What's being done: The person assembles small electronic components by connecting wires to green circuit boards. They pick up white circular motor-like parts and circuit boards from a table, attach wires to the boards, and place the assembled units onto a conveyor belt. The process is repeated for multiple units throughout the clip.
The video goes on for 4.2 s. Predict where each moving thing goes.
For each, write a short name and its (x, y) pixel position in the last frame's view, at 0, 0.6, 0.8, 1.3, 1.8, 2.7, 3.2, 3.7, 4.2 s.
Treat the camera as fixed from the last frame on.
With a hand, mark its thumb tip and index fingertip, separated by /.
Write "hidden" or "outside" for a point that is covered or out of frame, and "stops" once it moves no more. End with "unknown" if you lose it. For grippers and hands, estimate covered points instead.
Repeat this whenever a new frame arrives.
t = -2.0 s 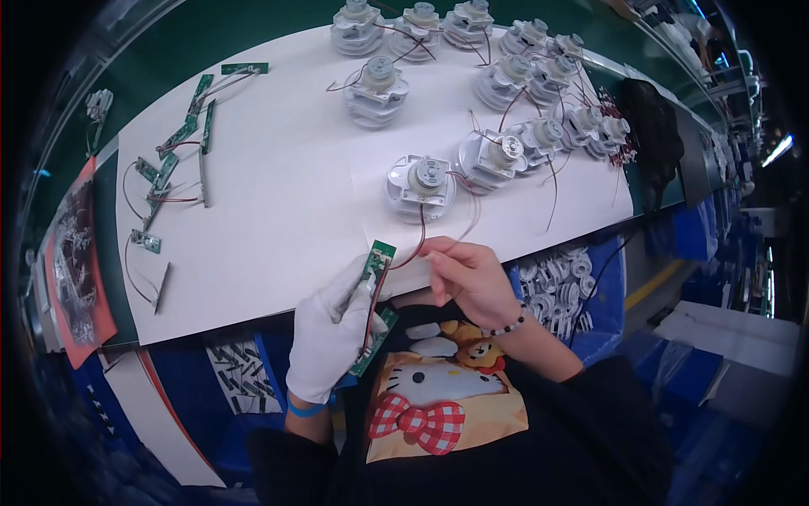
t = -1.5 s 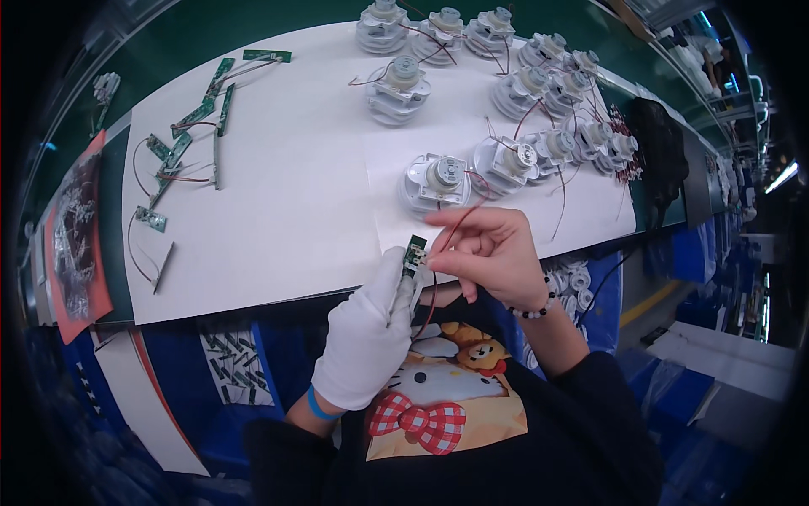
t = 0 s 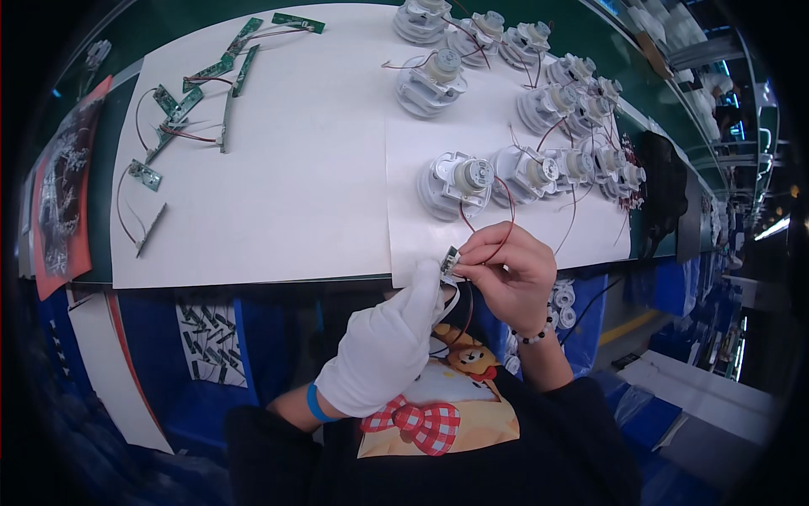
white round motor assembly with wires: (456, 185) (456, 185) (456, 185) (460, 190) outside outside stops
white round motor assembly with wires: (422, 19) (422, 19) (422, 19) (422, 19) (422, 19) (427, 19) (380, 65) (446, 193) (446, 193)
wired pair of green circuit boards: (449, 264) (404, 259) (352, 206) (329, 126) (310, 43) outside stops
wired pair of green circuit boards: (226, 124) (226, 124) (226, 124) (226, 124) (226, 124) (226, 124) (226, 124) (226, 124) (369, 164)
left hand: (426, 308)/(432, 259) (398, 290)/(407, 251) (353, 225)/(347, 173) (460, 209)/(475, 150) outside (431, 23)/outside (349, 49)/(393, 11) (380, 154)/(391, 106) (359, 197)/(355, 173)
right hand: (457, 263)/(461, 256) (430, 263)/(432, 239) (446, 256)/(448, 244) (447, 240)/(448, 240) (458, 249)/(463, 251) (461, 247)/(464, 248) (480, 249)/(480, 229) (435, 246)/(439, 247) (451, 252)/(441, 249)

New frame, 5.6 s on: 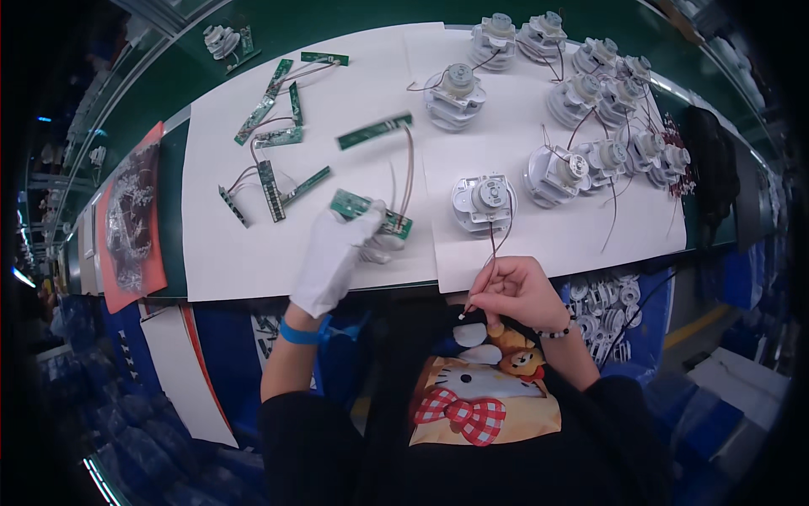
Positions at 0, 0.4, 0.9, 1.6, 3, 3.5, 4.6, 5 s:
wired pair of green circuit boards: (372, 215) (398, 240) (397, 244) (445, 278) (464, 278) (441, 277) (460, 287) (466, 287)
left hand: (377, 199)/(379, 206) (374, 230)/(361, 212) (401, 262)/(386, 252) (445, 299)/(430, 298) (455, 304)/(446, 293) (433, 299)/(422, 300) (449, 307)/(443, 303) (450, 309)/(444, 305)
right hand: (475, 301)/(473, 298) (473, 294)/(463, 292) (464, 313)/(459, 305) (464, 286)/(471, 280) (473, 290)/(462, 275) (496, 276)/(492, 272) (482, 286)/(480, 280) (486, 282)/(485, 278)

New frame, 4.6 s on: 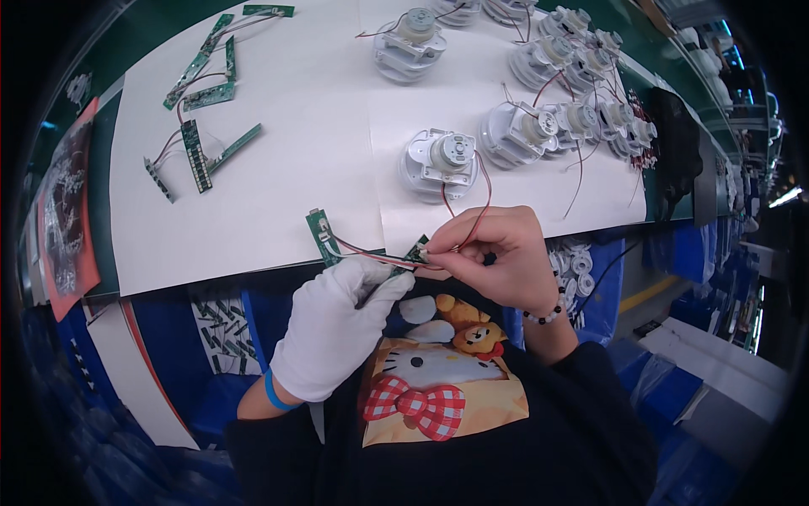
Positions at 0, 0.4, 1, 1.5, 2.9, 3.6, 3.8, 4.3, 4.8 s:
white round motor assembly with wires: (410, 46) (410, 46) (410, 46) (410, 46) (410, 46) (410, 46) (413, 47) (439, 142) (457, 160)
wired pair of green circuit boards: (411, 257) (417, 257) (428, 257) (431, 262) outside outside stops
left hand: (400, 280)/(392, 276) (401, 282)/(394, 278) (414, 292)/(413, 279) (418, 300)/(420, 285) unknown
right hand: (437, 255)/(435, 247) (442, 250)/(441, 245) (444, 250)/(447, 248) (442, 257)/(446, 251) (461, 219)/(467, 224) (461, 225)/(468, 226) (456, 222)/(464, 224) (441, 217)/(456, 210) (468, 201)/(457, 207)

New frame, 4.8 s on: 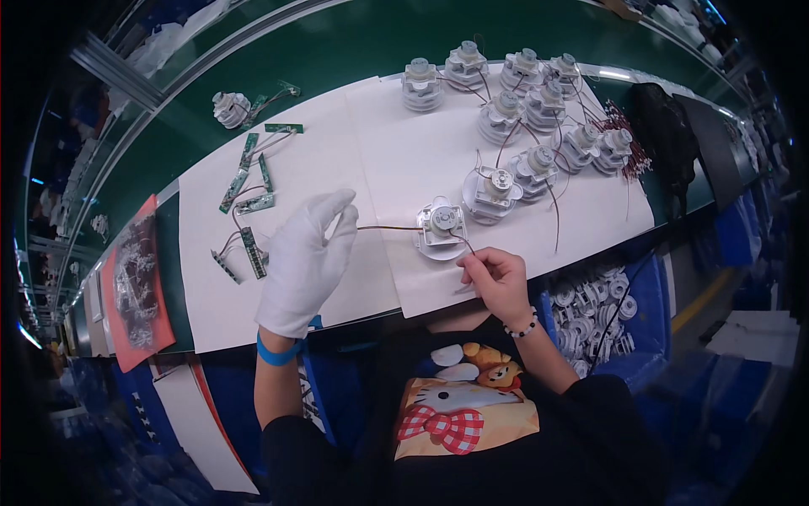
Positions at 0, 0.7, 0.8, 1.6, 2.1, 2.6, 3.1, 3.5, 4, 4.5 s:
wired pair of green circuit boards: (252, 253) (231, 251) (233, 244) (200, 254) (353, 257) (380, 259) (298, 246) (311, 249) (394, 291) (407, 297)
left hand: (348, 218)/(344, 199) (267, 248)/(229, 234) (256, 244)/(215, 241) (204, 272)/(201, 273) (343, 280)/(340, 282) (371, 285)/(363, 279) (334, 270)/(291, 250) (314, 258)/(311, 250) (390, 302)/(396, 292) (406, 310)/(411, 297)
right hand: (463, 260)/(457, 266) (476, 308)/(469, 313) (477, 307)/(469, 312) (472, 304)/(465, 301) (462, 308)/(456, 306) (443, 319)/(436, 313) (450, 304)/(445, 295) (452, 302)/(446, 295) (434, 285)/(433, 277) (430, 296)/(430, 290)

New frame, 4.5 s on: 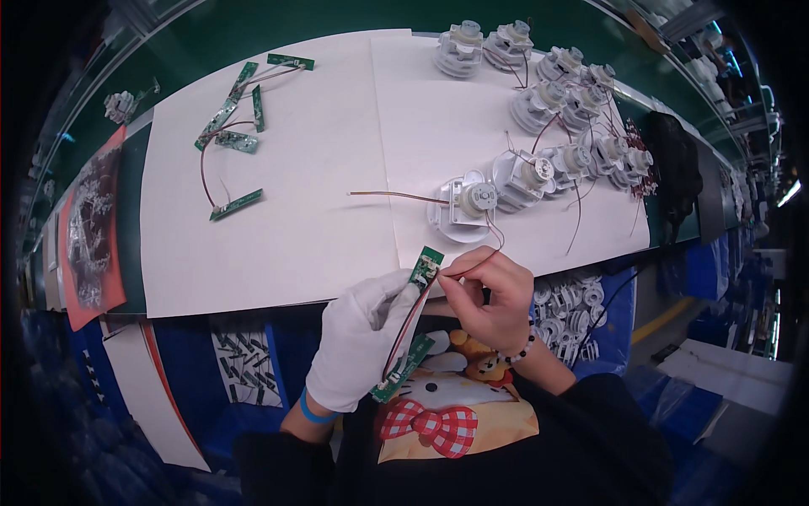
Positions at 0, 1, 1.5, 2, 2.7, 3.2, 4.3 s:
wired pair of green circuit boards: (420, 278) (405, 266) (439, 291) (456, 290) (442, 316) (404, 279) (450, 293)
left hand: (414, 293)/(418, 278) (388, 275)/(385, 257) (423, 316)/(422, 286) (440, 325)/(443, 285) (421, 334)/(434, 301) (395, 305)/(392, 281) (431, 323)/(436, 291)
right hand: (443, 280)/(445, 273) (427, 283)/(435, 281) (453, 299)/(460, 291) (469, 295)/(478, 291) (449, 321)/(449, 298) (464, 341)/(475, 337) (458, 297)/(463, 287)

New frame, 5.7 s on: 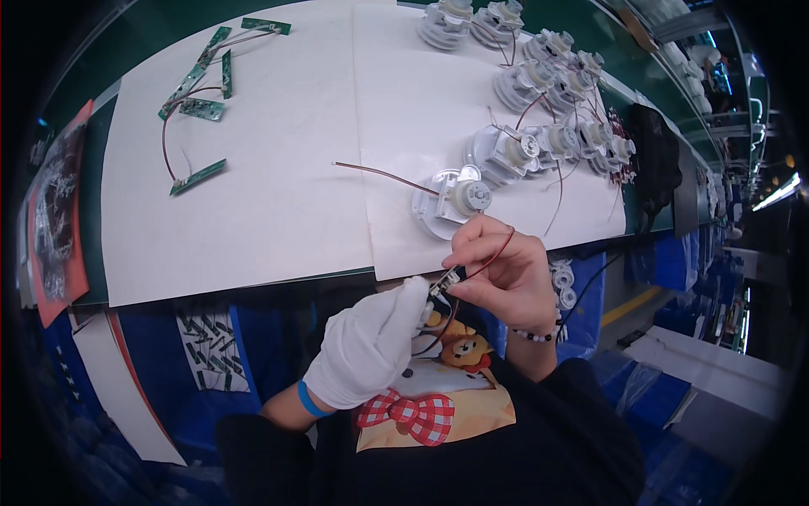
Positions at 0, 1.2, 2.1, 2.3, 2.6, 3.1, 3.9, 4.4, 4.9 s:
wired pair of green circuit boards: (444, 283) (389, 259) (382, 264) (389, 269) (407, 275) (403, 267) (414, 260) (409, 264) (414, 269)
left hand: (403, 328)/(417, 276) (367, 282)/(371, 257) (366, 279)/(369, 260) (373, 286)/(378, 269) (387, 292)/(393, 271) (385, 283)/(391, 271) (398, 284)/(401, 261) (393, 284)/(400, 268) (405, 288)/(411, 270)
right hand: (449, 291)/(447, 265) (406, 115)/(399, 109) (421, 298)/(421, 301) (416, 298)/(421, 296) (422, 285)/(439, 278) (416, 270)/(427, 265) (435, 271)/(435, 259) stops

